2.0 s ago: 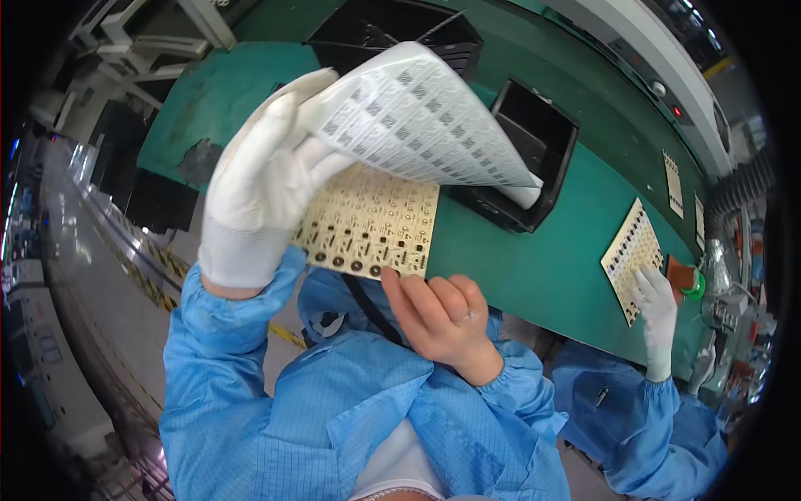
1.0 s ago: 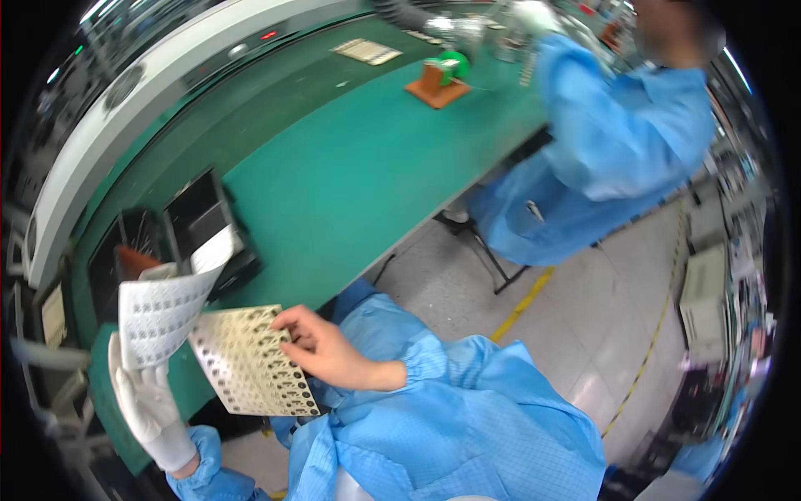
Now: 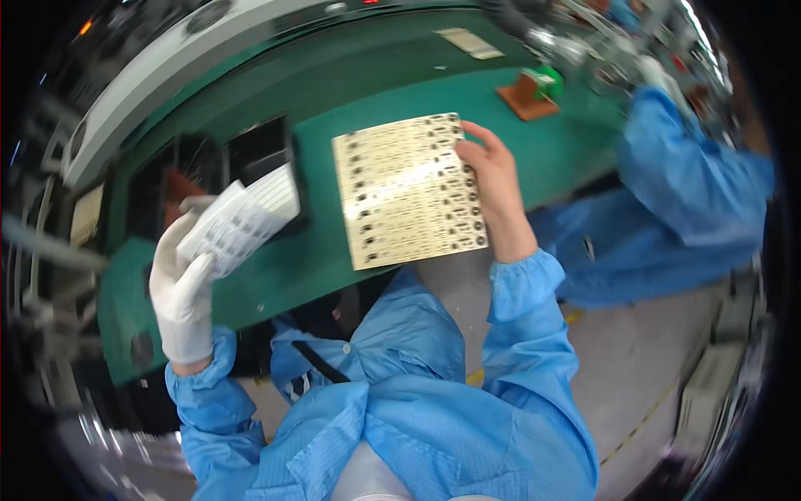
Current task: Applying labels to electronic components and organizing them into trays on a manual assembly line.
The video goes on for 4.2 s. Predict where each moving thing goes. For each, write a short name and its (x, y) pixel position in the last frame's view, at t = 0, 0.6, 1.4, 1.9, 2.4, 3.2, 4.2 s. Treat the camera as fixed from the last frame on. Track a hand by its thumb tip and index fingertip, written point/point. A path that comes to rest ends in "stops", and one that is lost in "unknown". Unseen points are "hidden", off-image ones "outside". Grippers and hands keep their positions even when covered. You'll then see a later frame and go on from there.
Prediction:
cream circuit board panel: (408, 190) (388, 198) (319, 170) stops
white label roll strip: (244, 223) (249, 232) (272, 226) (270, 226) (275, 227) stops
small QR code label: hidden hidden hidden hidden (288, 242) (346, 158) (347, 162)
left hand: (199, 256)/(184, 215) (213, 267)/(205, 238) (283, 262)/(272, 229) (284, 257)/(276, 232) (290, 259)/(284, 238) (284, 271)/(271, 244) (285, 264)/(274, 242)
right hand: (458, 145)/(459, 126) (430, 149)/(428, 134) (319, 240)/(311, 217) (310, 235)/(295, 214) (315, 245)/(299, 230) (355, 148)/(363, 151) (357, 153)/(363, 153)

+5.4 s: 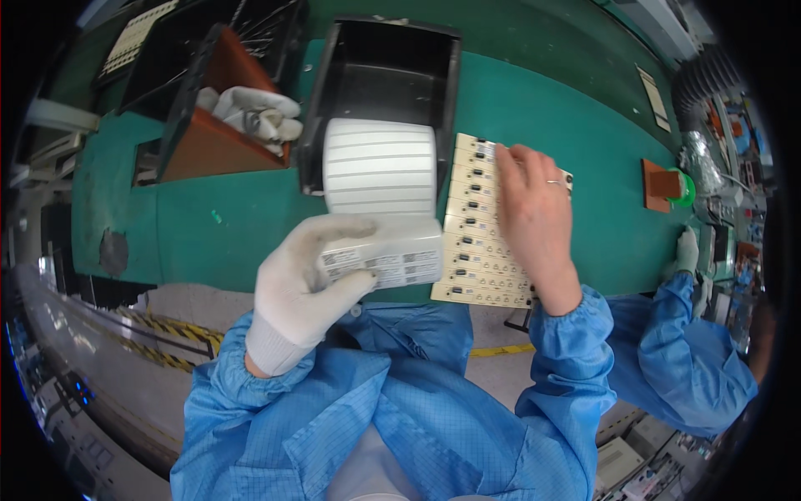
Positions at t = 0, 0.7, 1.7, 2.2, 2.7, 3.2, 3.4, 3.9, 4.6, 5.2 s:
small QR code label: hidden (375, 272) (491, 165) stops
left hand: (365, 274)/(359, 223) (398, 286)/(396, 242) (375, 286)/(369, 238) (374, 279)/(367, 235) (373, 275)/(364, 231) (374, 278)/(365, 235) (372, 278)/(366, 234) (371, 280)/(367, 237) (371, 285)/(365, 241) (372, 279)/(362, 225)
right hand: (513, 179)/(508, 151) (409, 277)/(403, 269) (506, 167)/(508, 166) (506, 164)/(509, 166) (501, 167)/(506, 167) (503, 168)/(509, 167) (503, 168)/(507, 168) (512, 170)/(509, 168) (512, 199)/(506, 171) (500, 236)/(497, 211)

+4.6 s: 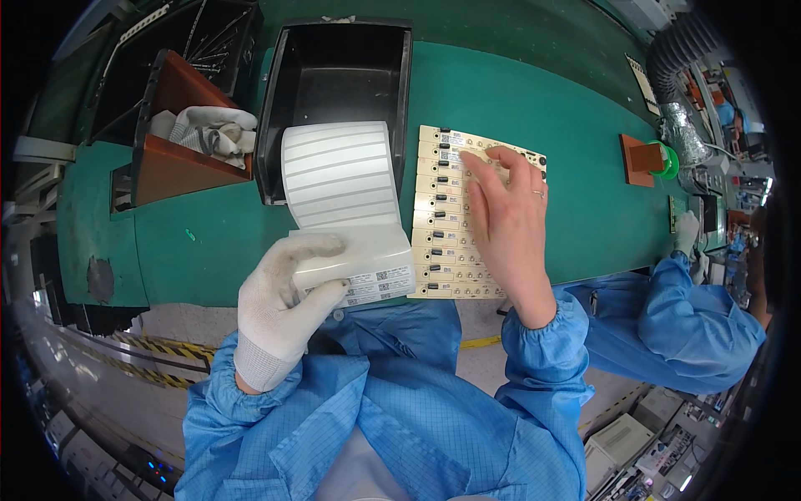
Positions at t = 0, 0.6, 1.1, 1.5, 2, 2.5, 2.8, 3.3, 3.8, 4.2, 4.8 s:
small QR code label: hidden hidden hidden hidden (396, 280) (453, 170) stops
left hand: (340, 290)/(331, 246) (340, 284)/(325, 231) (346, 293)/(343, 246) (351, 294)/(347, 258) (350, 287)/(341, 245) (344, 285)/(336, 246) (342, 280)/(333, 243) (339, 283)/(331, 245) (337, 286)/(328, 246) (336, 286)/(325, 243) (330, 283)/(312, 230)
right hand: (481, 187)/(472, 159) (467, 227)/(461, 202) (420, 277)/(423, 259) (413, 277)/(417, 263) (419, 277)/(425, 271) (472, 165)/(473, 169) (468, 166)/(470, 169) (467, 166)/(471, 170) (473, 186)/(471, 172) (470, 208)/(465, 172) (468, 209)/(467, 176)

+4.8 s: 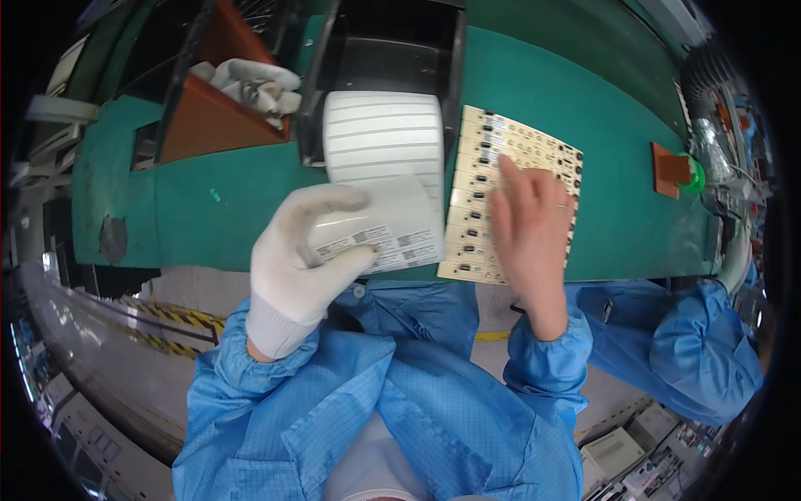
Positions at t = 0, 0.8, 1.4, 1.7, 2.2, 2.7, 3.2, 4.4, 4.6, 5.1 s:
small QR code label: hidden (390, 252) (496, 172) stops
small QR code label: hidden hidden hidden hidden hidden hidden hidden (370, 260) (385, 267) (496, 195)
left hand: (367, 253)/(353, 197) (391, 267)/(387, 224) (378, 264)/(370, 214) (375, 260)/(368, 213) (372, 262)/(364, 214) (366, 265)/(361, 212) (362, 260)/(347, 194) (393, 270)/(397, 226) (394, 271)/(398, 224) (380, 277)/(384, 226)
right hand: (507, 196)/(510, 163) (429, 276)/(420, 258) (516, 175)/(517, 178) (512, 175)/(514, 178) (509, 175)/(513, 177) (514, 186)/(514, 177) (505, 203)/(517, 175) (408, 281)/(395, 262) (408, 276)/(411, 264) (524, 195)/(524, 198)

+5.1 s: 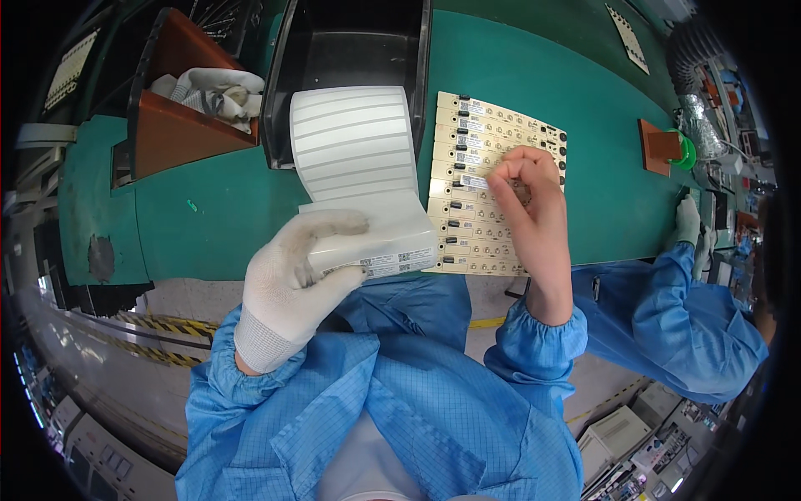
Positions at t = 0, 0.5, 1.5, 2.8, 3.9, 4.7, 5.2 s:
small QR code label: hidden hidden hidden (397, 246) (464, 196) stops
left hand: (357, 276)/(356, 223) (355, 270)/(354, 222) (345, 264)/(336, 204) (354, 264)/(342, 222) (346, 260)/(334, 214) (344, 260)/(331, 211) (332, 266)/(314, 200)
right hand: (503, 180)/(503, 183) (492, 176)/(493, 179) (481, 194)/(489, 177) (430, 258)/(428, 250) (486, 198)/(488, 200) (483, 196)/(488, 199) (471, 217)/(484, 192)

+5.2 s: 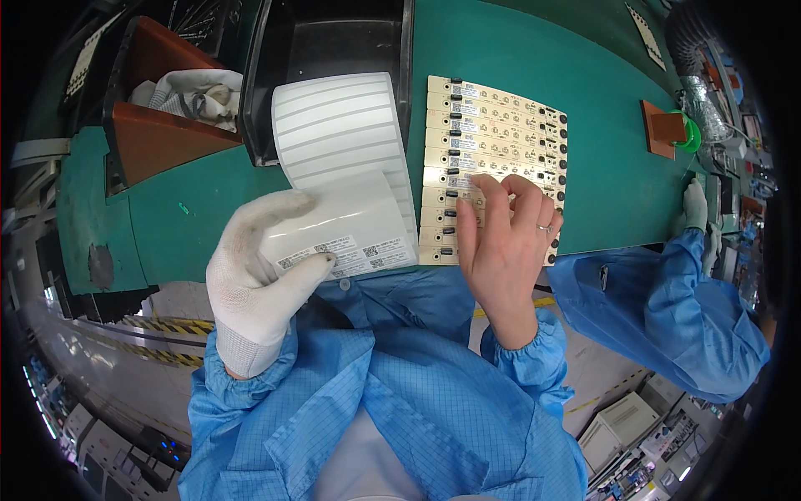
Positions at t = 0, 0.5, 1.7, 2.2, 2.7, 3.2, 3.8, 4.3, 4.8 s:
small QR code label: hidden hidden (481, 219) (461, 205) stops
left hand: (323, 264)/(301, 196) (339, 269)/(326, 214) (352, 276)/(345, 220) (349, 273)/(335, 219) (348, 270)/(334, 217) (346, 271)/(332, 217) (325, 270)/(307, 205) (348, 274)/(340, 223) (353, 275)/(353, 228)
right hand: (470, 206)/(483, 179) (482, 217)/(482, 185) (497, 231)/(502, 225) (487, 206)/(488, 206) (483, 204)/(485, 203) (480, 207)/(486, 204) (484, 227)/(491, 197) (449, 258)/(447, 231) (373, 283)/(352, 270)

